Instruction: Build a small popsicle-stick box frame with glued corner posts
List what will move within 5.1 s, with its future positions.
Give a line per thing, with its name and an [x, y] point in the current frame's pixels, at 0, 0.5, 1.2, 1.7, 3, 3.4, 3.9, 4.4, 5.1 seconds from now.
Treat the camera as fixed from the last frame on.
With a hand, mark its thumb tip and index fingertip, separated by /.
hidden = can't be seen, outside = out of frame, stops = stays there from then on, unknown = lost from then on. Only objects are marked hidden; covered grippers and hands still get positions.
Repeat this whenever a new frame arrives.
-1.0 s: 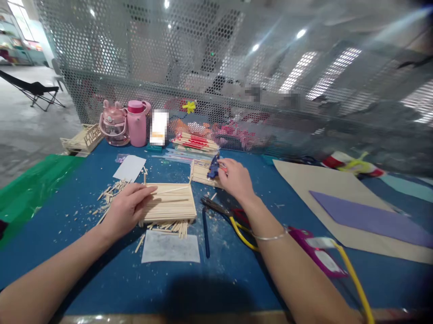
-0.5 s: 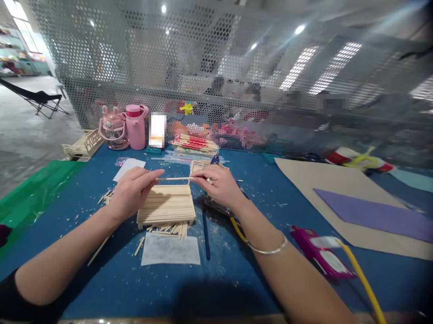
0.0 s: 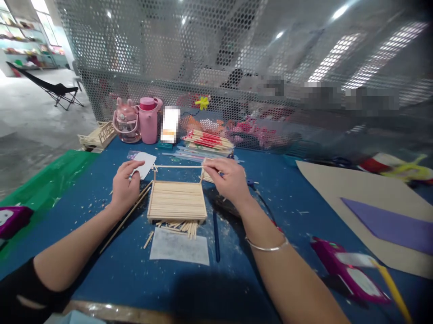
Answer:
thin wooden stick: [179, 167] [179, 169] [179, 170] [179, 172] [179, 172] [178, 173] [164, 170] [163, 170] [178, 172]
left hand: [136, 171]/[145, 163] [143, 177]/[153, 167] [144, 179]/[155, 171] [144, 179]/[156, 171] [147, 177]/[147, 161] [153, 174]/[154, 172] [156, 178]/[158, 173] [155, 178]/[157, 173] [154, 177]/[153, 165]
right hand: [205, 167]/[201, 169] [205, 169]/[203, 171] [206, 169]/[201, 169] [206, 173]/[200, 175] [211, 173]/[205, 168] [198, 172]/[195, 169] [166, 171]/[165, 174] [166, 171]/[164, 174] [213, 165]/[207, 153]

